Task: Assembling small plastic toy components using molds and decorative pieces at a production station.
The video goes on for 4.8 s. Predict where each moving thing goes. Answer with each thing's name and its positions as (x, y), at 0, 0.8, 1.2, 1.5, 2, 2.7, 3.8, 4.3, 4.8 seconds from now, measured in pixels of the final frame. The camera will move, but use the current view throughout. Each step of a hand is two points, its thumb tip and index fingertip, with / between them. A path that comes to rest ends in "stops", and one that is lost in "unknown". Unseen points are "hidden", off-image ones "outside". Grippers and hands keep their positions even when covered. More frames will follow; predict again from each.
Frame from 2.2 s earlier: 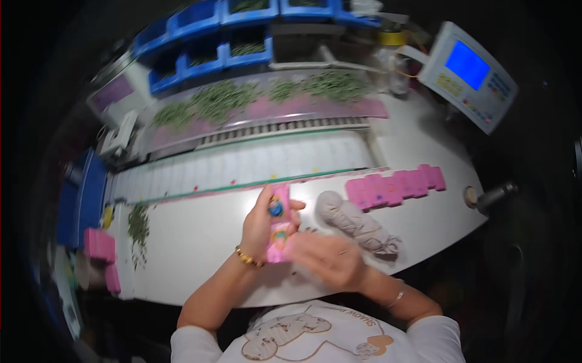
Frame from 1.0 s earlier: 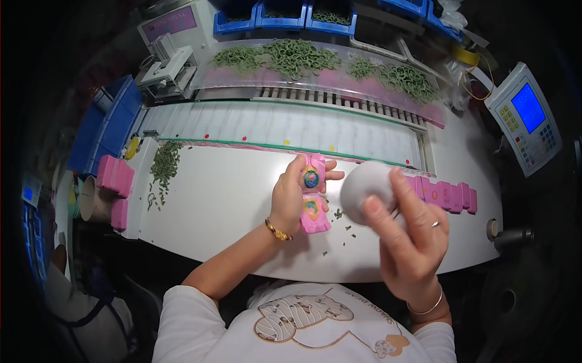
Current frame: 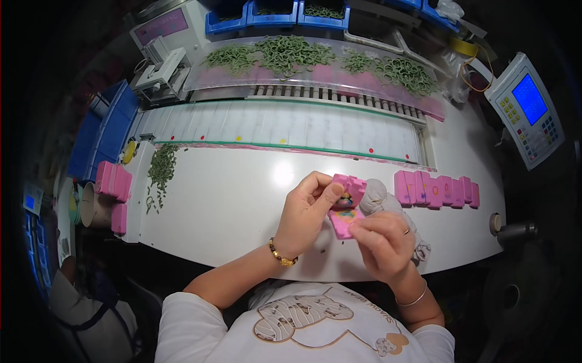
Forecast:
pink mold with blue core: (346, 206) (358, 235) (309, 161) (277, 113) (182, 108) stops
gray cloth powder pouch: (391, 211) (391, 211) (391, 211) (380, 209) (464, 215) (442, 209) (421, 197) stops
pink mold with blue and yellow cavity: (475, 194) (475, 194) (475, 194) (475, 194) (475, 194) (475, 194) (369, 203) (365, 219) (380, 191)
narrow pink mold with seam: (402, 187) (402, 187) (402, 187) (402, 187) (402, 187) (323, 164) (212, 166) stops
pink mold with orange circle: (434, 192) (434, 192) (434, 192) (434, 192) (434, 192) (368, 186) (256, 169) stops
pink mold with orange mark and writing: (446, 190) (446, 190) (446, 190) (446, 190) (446, 190) (387, 183) (279, 165) stops
wide pink mold: (457, 192) (457, 192) (457, 192) (457, 192) (441, 191) (409, 188) (306, 168) stops
left hand: (333, 182)/(335, 188) (340, 249)/(346, 226) (314, 182)/(307, 161) (286, 122)/(270, 110) (348, 162)/(345, 132) (361, 205)/(376, 167) (368, 224)/(392, 177) (362, 238)/(382, 181) (374, 214)/(362, 170)
right hand: (355, 240)/(349, 229) (357, 241)/(373, 201) (391, 190)/(403, 162) (374, 224)/(387, 188) (458, 199)/(475, 188) (432, 198)/(439, 190) (383, 211)/(376, 186) (370, 233)/(378, 200) (393, 195)/(386, 164)

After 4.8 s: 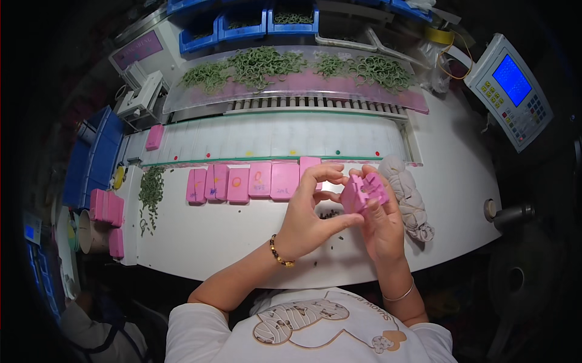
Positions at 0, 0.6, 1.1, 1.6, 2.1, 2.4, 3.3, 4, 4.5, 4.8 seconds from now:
pink mold with blue and yellow cavity: (365, 193) (381, 206) (371, 202) (354, 205) (308, 197) (319, 217) (329, 226) (331, 229) (331, 223) (331, 224)
pink insert with blue plug: hidden (368, 217) (271, 179) (266, 182) stops
green molded ring: hidden hidden hidden (344, 210) (307, 193) (317, 206) (331, 186) (340, 195) (341, 199) (344, 198)
left hand: (357, 218)/(341, 176) (362, 223)/(369, 237) (259, 178)/(248, 182) (356, 236)/(361, 181) (302, 155)/(326, 166) (316, 176)/(327, 181) (340, 192)/(337, 184) (344, 206)/(345, 199) (332, 203)/(332, 195) (332, 201)/(332, 195)
right hand: (374, 198)/(366, 166) (385, 194)/(370, 178) (392, 185)/(367, 175) (351, 226)/(364, 184) (314, 240)/(314, 226) (330, 209)/(328, 189) (353, 190)/(351, 186) (356, 201)/(349, 207) (356, 202)/(354, 186) (352, 203)/(348, 187)

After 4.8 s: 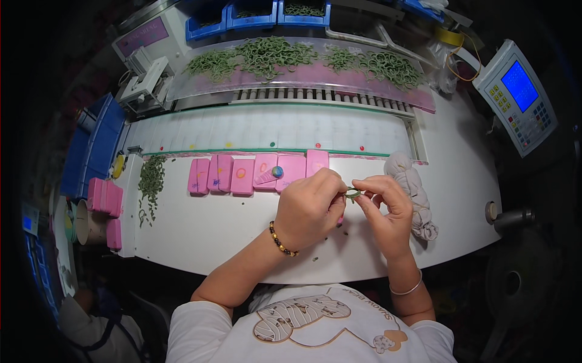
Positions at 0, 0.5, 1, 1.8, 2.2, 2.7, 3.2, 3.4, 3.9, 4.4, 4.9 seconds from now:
gray cloth powder pouch: (412, 195) (412, 195) (412, 195) (412, 195) (412, 195) (412, 195) (425, 163) (339, 210) (358, 199) (406, 216) (406, 216)
pink mold with blue and yellow cavity: (339, 219) (341, 219) (344, 222) (303, 195) (324, 189) (316, 195) (317, 196) (319, 203) (267, 179) (223, 172) (284, 177)
pink insert with blue plug: (273, 173) (273, 173) (273, 173) (273, 173) (273, 173) (273, 173) (273, 173) (273, 173) (273, 173) (318, 175) (361, 177)
green molded ring: (352, 193) (352, 195) (353, 199) (341, 224) (333, 225) stops
left hand: (339, 195)/(339, 189) (345, 200)/(341, 192) (350, 209)/(346, 202) (293, 143)/(304, 157) (306, 150)/(337, 160) (307, 147)/(343, 175) (316, 161)/(342, 176) (314, 160)/(336, 165) (246, 151)/(274, 144) (226, 166)/(217, 146) (291, 178)/(280, 152)
right hand: (360, 198)/(356, 182) (359, 197)/(356, 184) (358, 197)/(360, 194) (350, 221)/(349, 209) (336, 217)/(324, 198) (349, 227)/(342, 218) (413, 185)/(420, 146) (359, 222)/(332, 202) (370, 213)/(347, 191) (282, 191)/(275, 178) (362, 173)/(363, 172)

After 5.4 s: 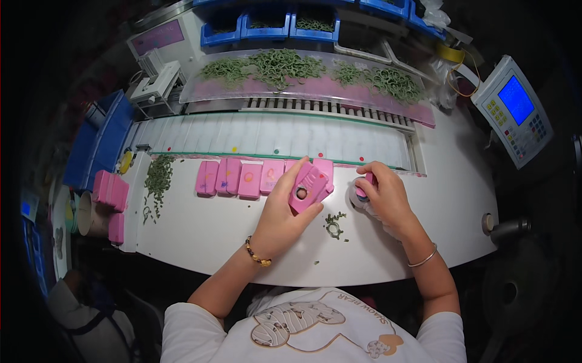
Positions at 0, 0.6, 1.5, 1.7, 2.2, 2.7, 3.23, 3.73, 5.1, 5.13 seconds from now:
pink mold with blue and yellow cavity: (307, 188) (326, 198) (389, 191) (385, 194) (369, 189) (356, 202) (349, 205) (348, 201) (209, 123) (208, 121)
pink insert with blue plug: (364, 186) (333, 204) hidden hidden hidden hidden hidden hidden hidden hidden
left hand: (319, 207)/(304, 160) (332, 217)/(333, 172) (331, 210)/(339, 193) (337, 214)/(334, 190) (356, 218)/(344, 181) (327, 187)/(352, 200) (330, 207)/(334, 200) (324, 208)/(332, 204) (217, 127)/(207, 123) (216, 126)/(206, 122)
right hand: (360, 180)/(363, 174) (339, 204)/(341, 194) (341, 210)/(350, 200) (346, 201)/(351, 196) (362, 189)/(355, 189) (350, 197)/(352, 192) (343, 217)/(348, 205) (353, 214)/(346, 200) (328, 196)/(328, 157) (327, 195)/(327, 157)

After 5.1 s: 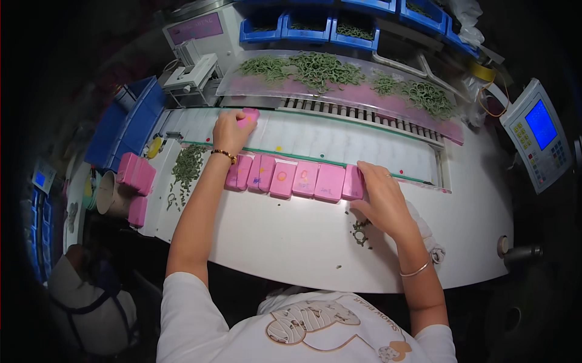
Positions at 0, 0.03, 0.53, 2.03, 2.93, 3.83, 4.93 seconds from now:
pink mold with blue and yellow cavity: (247, 119) (246, 117) (202, 116) (202, 116) (202, 116) (202, 116) hidden
pink mold with orange cavity: (354, 182) (354, 183) (362, 195) (380, 212) (399, 205) (371, 203) (333, 228)
left hand: (252, 124)/(242, 118) (251, 123)/(241, 118) (355, 199)/(362, 184) (363, 223)/(367, 210) (332, 195)/(327, 199) (363, 199)/(366, 169) (332, 175)/(346, 201)
right hand: (357, 203)/(361, 166) (356, 202)/(360, 165) (356, 220)/(378, 174) (369, 217)/(380, 184) (426, 192)/(396, 180) (364, 227)/(379, 199) (377, 213)/(384, 213)

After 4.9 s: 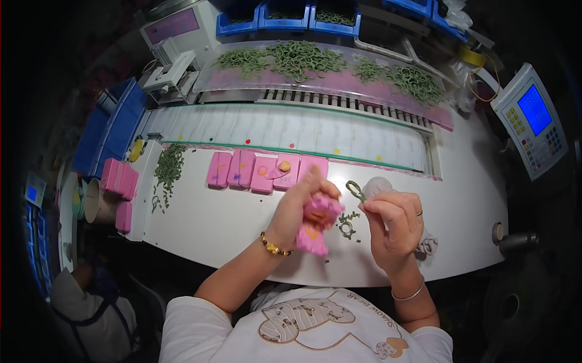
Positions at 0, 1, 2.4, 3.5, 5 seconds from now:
pink mold with orange cavity: (317, 223) (328, 216) (329, 223) (332, 218) (337, 196)
green molded ring: (356, 191) (344, 199) (351, 194) (425, 86) hidden
left hand: (313, 167)/(330, 194) (327, 199)/(335, 192) (339, 206)/(337, 204) (346, 190)/(349, 187) (324, 157)/(354, 181)
right hand: (363, 205)/(370, 205) (353, 209)/(357, 193) (351, 203)/(344, 196) (420, 81)/(422, 79) (358, 234)/(356, 206)

